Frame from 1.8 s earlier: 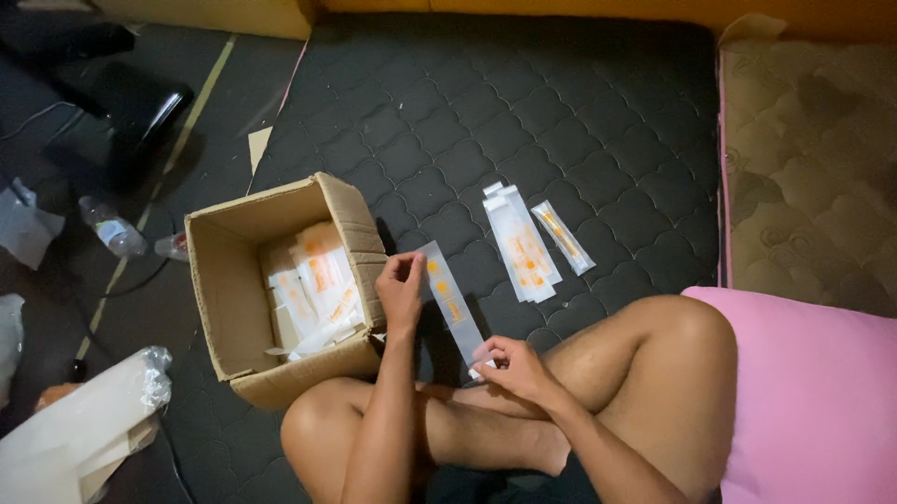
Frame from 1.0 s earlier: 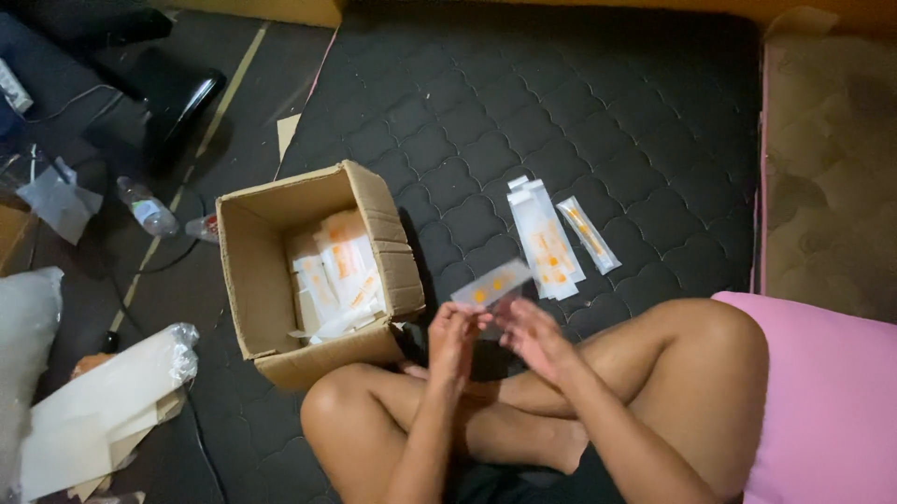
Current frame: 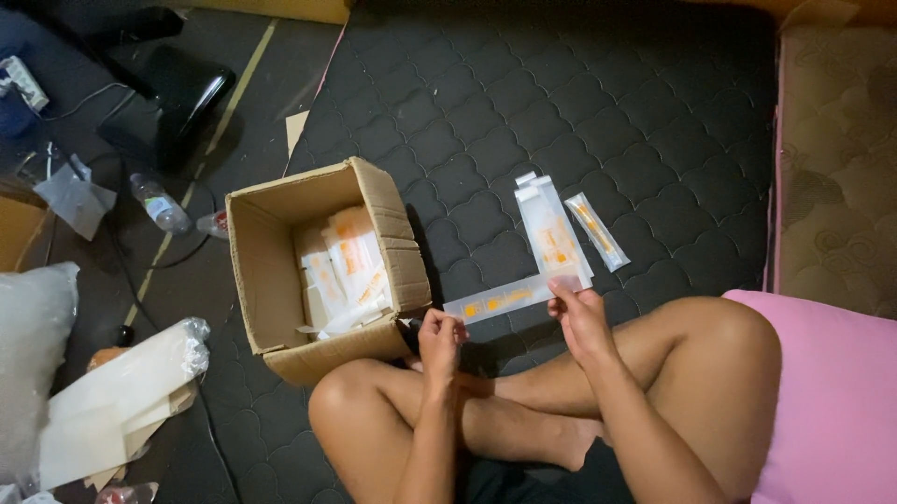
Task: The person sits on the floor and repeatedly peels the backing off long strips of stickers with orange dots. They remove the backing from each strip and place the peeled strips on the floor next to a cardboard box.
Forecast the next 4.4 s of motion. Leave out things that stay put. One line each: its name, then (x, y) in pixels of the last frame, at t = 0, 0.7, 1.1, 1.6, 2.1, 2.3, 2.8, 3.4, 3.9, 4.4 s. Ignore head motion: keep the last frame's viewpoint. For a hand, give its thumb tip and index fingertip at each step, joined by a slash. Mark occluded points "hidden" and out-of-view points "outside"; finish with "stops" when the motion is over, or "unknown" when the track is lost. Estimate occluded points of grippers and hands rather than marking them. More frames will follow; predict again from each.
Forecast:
translucent strip with orange print: (510, 297) (529, 312) (511, 314) (490, 289) (491, 287) (491, 288) (497, 307) (494, 294) (495, 312) (493, 313)
left hand: (455, 320)/(452, 323) (505, 353)/(488, 339) (502, 289)/(501, 289) (472, 245)/(473, 249) (472, 243)/(473, 247) (472, 243)/(474, 246) (492, 282)/(490, 287) (487, 254)/(490, 259) (475, 250)/(480, 256) (474, 252)/(479, 259)
right hand: (548, 280)/(552, 281) (550, 274)/(549, 270) (500, 300)/(508, 301) (514, 349)/(512, 340) (513, 349)/(511, 338) (514, 349)/(510, 339) (502, 338)/(503, 340) (500, 289)/(493, 279) (516, 367)/(507, 361) (514, 368)/(505, 361)

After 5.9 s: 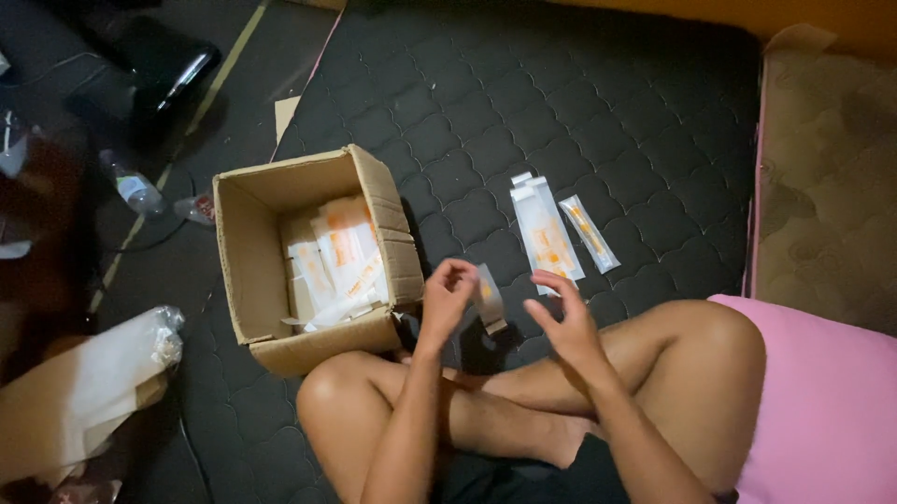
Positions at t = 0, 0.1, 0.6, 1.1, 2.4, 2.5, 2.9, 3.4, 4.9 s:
translucent strip with orange print: (488, 297) (492, 310) (501, 313) (501, 293) (508, 285) (523, 292) (525, 290) (508, 309) (498, 290)
left hand: (474, 275)/(477, 271) (486, 289)/(489, 285) (477, 298)/(477, 294) (437, 296)/(436, 296) (445, 295)/(445, 292) (467, 313)/(470, 312) (512, 300)/(508, 287) (485, 249)/(482, 251) (465, 237)/(467, 241)
right hand: (528, 302)/(532, 279) (500, 298)/(503, 275) (483, 296)/(479, 292) (542, 289)/(544, 283) (564, 264)/(566, 254) (567, 255)/(571, 247) (523, 278)/(543, 233) (503, 318)/(511, 289) (529, 341)/(521, 342)

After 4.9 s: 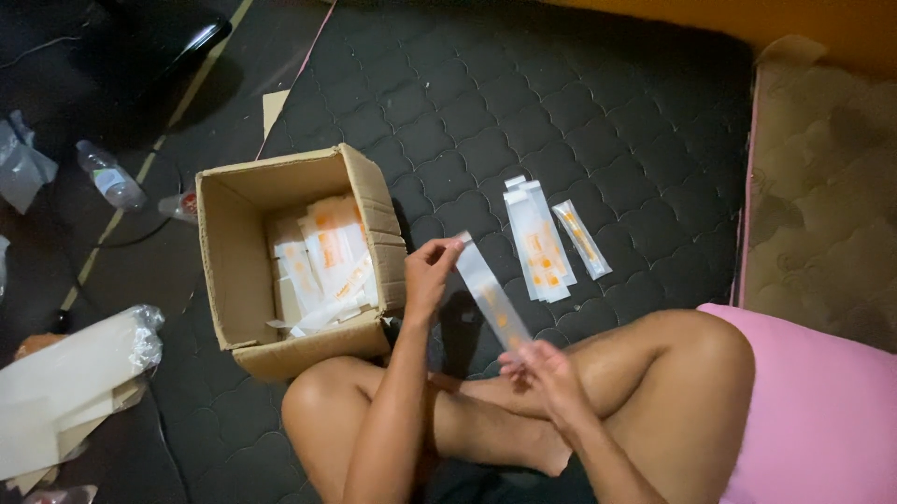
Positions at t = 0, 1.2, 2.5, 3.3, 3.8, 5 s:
translucent strip with orange print: (492, 298) (504, 299) (537, 322) (493, 313) (492, 314) (518, 334)
left hand: (460, 243)/(462, 247) (452, 313)/(446, 299) (484, 329)/(484, 309) (475, 249)/(474, 248) (469, 248)/(472, 251) (513, 310)/(514, 293)
right hand: (523, 350)/(514, 351) (552, 292)/(557, 288) (552, 285)/(551, 282) (507, 350)/(503, 336) (511, 361)/(505, 353) (527, 304)/(518, 306)

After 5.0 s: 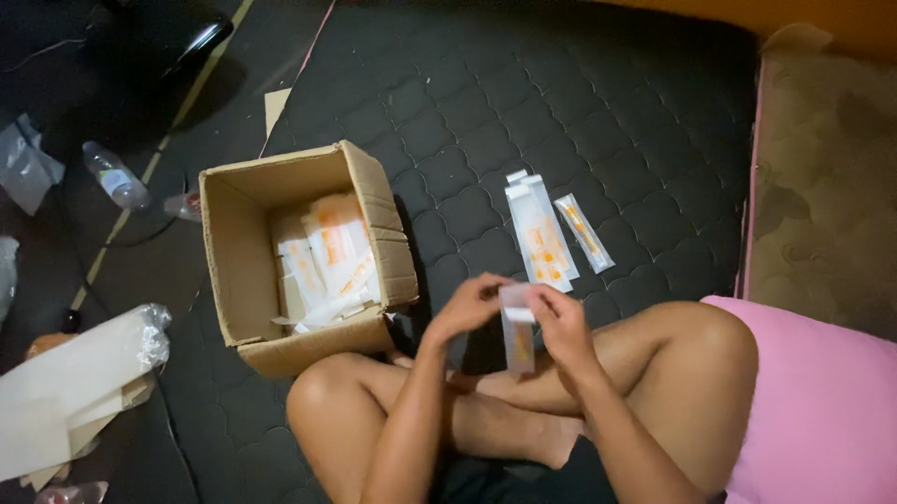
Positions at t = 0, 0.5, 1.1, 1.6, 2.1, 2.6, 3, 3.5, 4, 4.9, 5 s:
translucent strip with orange print: (519, 326) (495, 289) (485, 290) (486, 295) (517, 240) (544, 237) (537, 234) stops
translucent strip with orange print: hidden hidden hidden hidden hidden hidden hidden hidden (338, 305) (533, 286) (545, 295)
left hand: (514, 302)/(515, 285) (481, 255)/(480, 256) (472, 259)/(472, 257) (468, 261)/(468, 260) (501, 211)/(499, 213) (526, 222)/(509, 212) (524, 236)/(509, 223) (324, 234)/(315, 233) (328, 294)/(326, 289) (489, 308)/(493, 298) (496, 309)/(500, 301)
right hand: (528, 296)/(519, 298) (509, 322)/(504, 307) (513, 353)/(505, 339) (515, 355)/(505, 340) (549, 301)/(543, 290) (560, 278)/(557, 274) (556, 284)/(566, 273) (378, 284)/(369, 279) (352, 308)/(356, 305) (493, 296)/(498, 293) (511, 295)/(516, 292)

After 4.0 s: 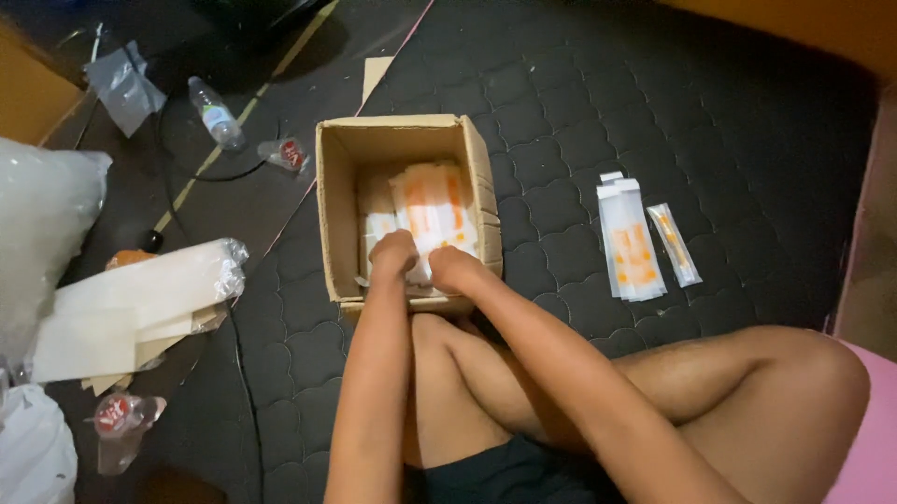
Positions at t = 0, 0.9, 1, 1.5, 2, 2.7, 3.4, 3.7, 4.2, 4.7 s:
translucent strip with orange print: (419, 269) (646, 279) (655, 291) (624, 274) (624, 274) (631, 276) (597, 300) (582, 288) (585, 292) (585, 285)
left hand: (411, 256)/(408, 253) (602, 292)/(606, 283) (606, 295)/(610, 288) (574, 278)/(573, 275) (574, 272)/(574, 271) (575, 282)/(572, 279) (593, 259)/(592, 256) (575, 229)/(572, 230) (576, 233)/(574, 233) (568, 229)/(567, 230)
right hand: (435, 274)/(438, 272) (598, 283)/(601, 283) (614, 286)/(617, 284) (672, 270)/(678, 270) (671, 273)/(677, 273) (680, 265)/(685, 264) (595, 298)/(596, 287) (588, 336)/(587, 323) (589, 341)/(588, 327) (600, 337)/(603, 322)

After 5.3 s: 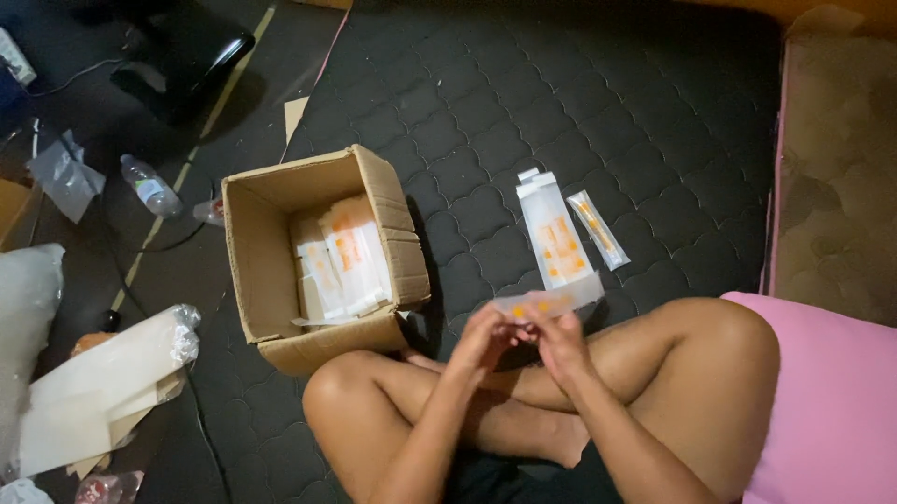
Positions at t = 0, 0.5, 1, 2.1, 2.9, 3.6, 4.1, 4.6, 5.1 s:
translucent strip with orange print: (549, 301) (540, 296) (527, 285) (528, 285) (511, 317) (490, 293) (492, 296) (492, 297) (511, 315)
left hand: (513, 319)/(510, 311) (479, 317)/(476, 319) (467, 309)/(468, 309) (467, 309)/(469, 308) (501, 279)/(501, 285) (477, 244)/(479, 247) (479, 247)/(482, 251) (479, 248)/(483, 251) (511, 291)/(504, 293)
right hand: (526, 305)/(534, 302) (544, 294)/(549, 294) (570, 278)/(575, 275) (571, 275)/(578, 268) (507, 294)/(512, 270) (513, 356)/(513, 337) (517, 358)/(513, 342) (510, 364)/(511, 369) (509, 338)/(514, 341)

